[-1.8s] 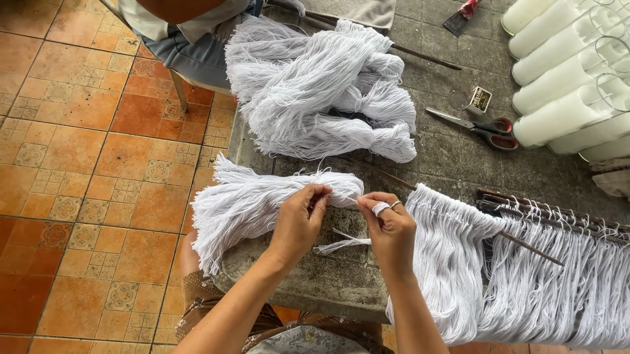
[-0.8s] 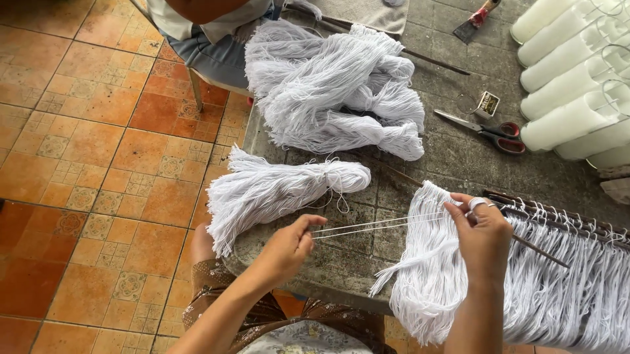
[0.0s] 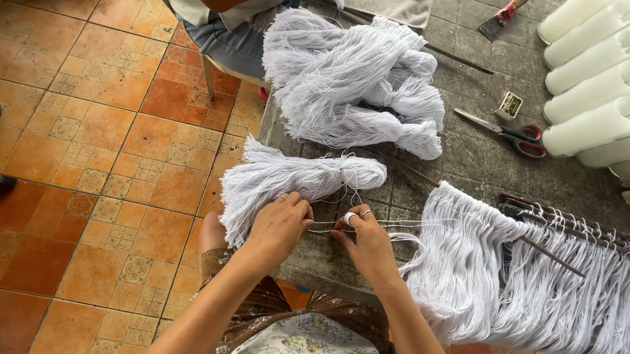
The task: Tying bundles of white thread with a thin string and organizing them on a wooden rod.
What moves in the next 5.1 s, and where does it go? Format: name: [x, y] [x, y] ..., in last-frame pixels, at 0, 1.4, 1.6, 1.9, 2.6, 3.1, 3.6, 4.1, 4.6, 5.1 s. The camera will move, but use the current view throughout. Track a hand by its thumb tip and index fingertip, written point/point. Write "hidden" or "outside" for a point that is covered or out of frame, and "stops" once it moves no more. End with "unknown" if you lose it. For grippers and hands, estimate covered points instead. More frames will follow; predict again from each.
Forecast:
small bunch of white thread strands: [379, 231] [389, 221] [395, 211] [371, 240] [391, 234] [389, 229] [381, 236] [370, 236] [377, 239] [383, 240]
left hand: [311, 225]/[305, 222] [353, 222]/[361, 209] [345, 223]/[349, 215] [363, 235]/[363, 233] [391, 256]/[383, 250] [374, 214]/[376, 207] [378, 220]/[376, 213] [366, 212]/[361, 210] [361, 207]/[362, 197] [372, 218]/[372, 222]
right hand: [332, 234]/[337, 232] [360, 231]/[363, 213] [361, 218]/[360, 208] [367, 236]/[363, 231] [392, 221]/[391, 219] [387, 221]/[389, 223] [384, 214]/[382, 221] [377, 223]/[378, 226] [378, 227]/[373, 225] [372, 228]/[378, 217]

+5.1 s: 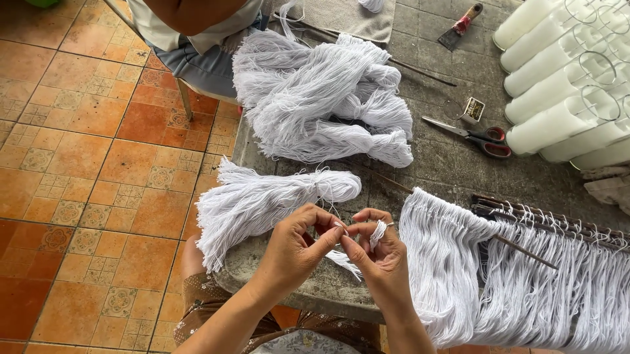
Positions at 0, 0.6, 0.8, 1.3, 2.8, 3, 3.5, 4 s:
left hand: [341, 230]/[342, 233] [335, 232]/[342, 234] [326, 227]/[338, 223] [329, 261]/[325, 251] [339, 235]/[339, 239] [341, 238]/[338, 241] [339, 234]/[335, 239] [357, 241]/[352, 222]
right hand: [344, 240]/[349, 228] [345, 234]/[343, 231] [350, 230]/[349, 229] [368, 225]/[368, 224] [349, 238]/[348, 242] [347, 241]/[349, 241] [349, 245]/[349, 244] [386, 221]/[352, 220]

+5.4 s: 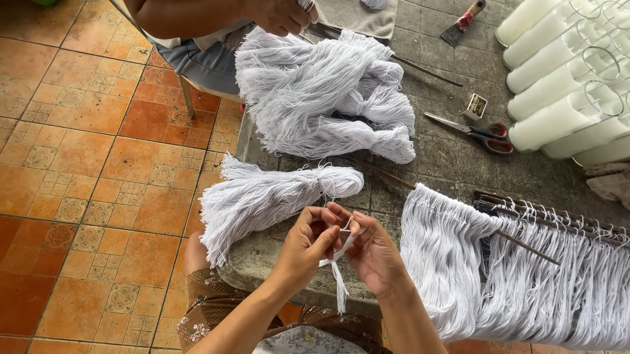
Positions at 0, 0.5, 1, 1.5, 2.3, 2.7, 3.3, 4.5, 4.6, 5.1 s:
small bunch of white thread strands: [342, 251] [400, 236] [381, 233] [391, 280] [410, 242] [361, 242] [363, 233] [353, 226] [353, 226] [347, 240]
left hand: [338, 232]/[336, 224] [290, 241]/[296, 238] [328, 195]/[333, 191] [314, 195]/[323, 185] [293, 235]/[297, 230] [307, 267]/[305, 264] [322, 243]/[316, 237] [300, 269]/[291, 262] [303, 273]/[292, 262] [316, 237]/[310, 228]
right hand: [355, 215]/[352, 228] [449, 200]/[449, 199] [330, 210]/[337, 211] [381, 279]/[375, 276] [413, 212]/[419, 209] [327, 265]/[331, 255] [329, 243]/[334, 241] [328, 239]/[336, 239] [328, 239]/[336, 239] [319, 255]/[318, 243]

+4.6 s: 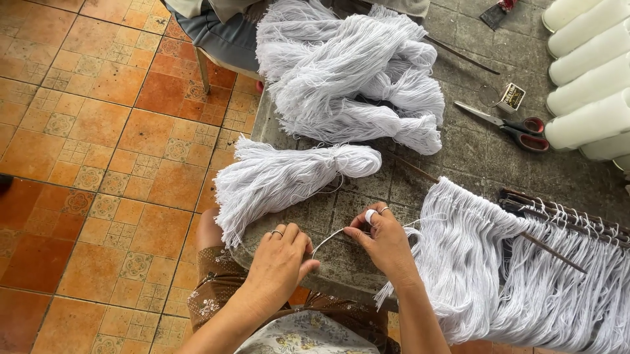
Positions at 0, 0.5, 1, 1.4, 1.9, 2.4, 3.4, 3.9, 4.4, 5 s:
small bunch of white thread strands: [372, 218] [368, 234] [374, 234] [382, 230] [425, 230] [405, 224] [382, 242] [380, 245] [371, 247] [371, 245]
left hand: [316, 262]/[306, 251] [337, 230]/[330, 220] [350, 231]/[345, 230] [357, 234]/[357, 206] [318, 209]/[314, 204] [356, 242]/[356, 242] [387, 264]/[376, 260] [378, 232]/[378, 222] [369, 221]/[365, 225] [353, 209]/[350, 216]
right hand: [345, 230]/[353, 231] [337, 247]/[337, 236] [346, 244]/[346, 233] [355, 235]/[356, 225] [417, 218]/[425, 209] [370, 229]/[370, 217] [390, 230]/[390, 228] [386, 234]/[383, 234] [381, 222]/[381, 227] [382, 228]/[376, 229]

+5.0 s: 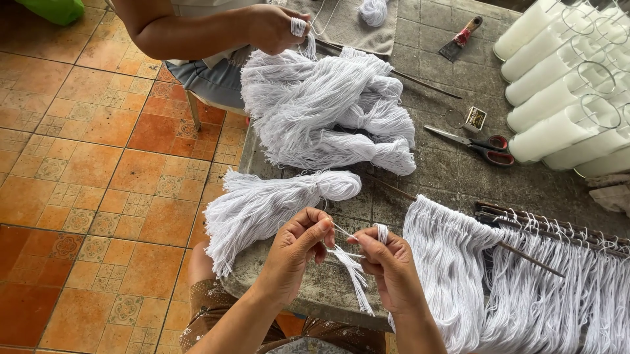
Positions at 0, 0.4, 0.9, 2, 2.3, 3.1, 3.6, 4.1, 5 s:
small bunch of white thread strands: [349, 256] [353, 253] [349, 253] [358, 253] [357, 250] [353, 226] [351, 225] [354, 226] [434, 246]
left hand: [329, 222]/[327, 230] [348, 241]/[343, 242] [332, 246]/[328, 242] [358, 250]/[350, 245] [365, 253]/[347, 217] [318, 211]/[324, 206] [318, 202]/[318, 188] [325, 205]/[333, 198] [332, 242]/[344, 231]
right hand: [359, 239]/[355, 241] [353, 246]/[347, 242] [348, 248]/[350, 250] [379, 227]/[365, 220] [380, 225]/[369, 219] [340, 206]/[345, 207] [341, 209]/[343, 213] [343, 209]/[345, 215] [450, 228]/[452, 232]

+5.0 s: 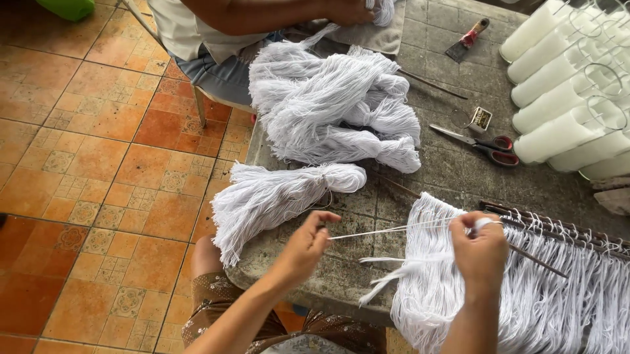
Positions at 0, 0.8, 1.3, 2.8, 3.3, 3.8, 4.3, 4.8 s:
small bunch of white thread strands: [433, 241] [365, 228] [373, 233] [374, 240] [363, 233] [371, 233] stops
left hand: [332, 234]/[344, 224] [297, 245]/[289, 242] [301, 214]/[303, 207] [309, 224]/[306, 218] [322, 238]/[315, 234] [337, 236]/[336, 230] [338, 231]/[343, 231] [339, 233]/[342, 231]
right hand: [450, 224]/[452, 228] [336, 230]/[338, 232] [327, 233]/[336, 225] [353, 253]/[358, 253] [338, 252]/[341, 233] [343, 243]/[342, 239] stops

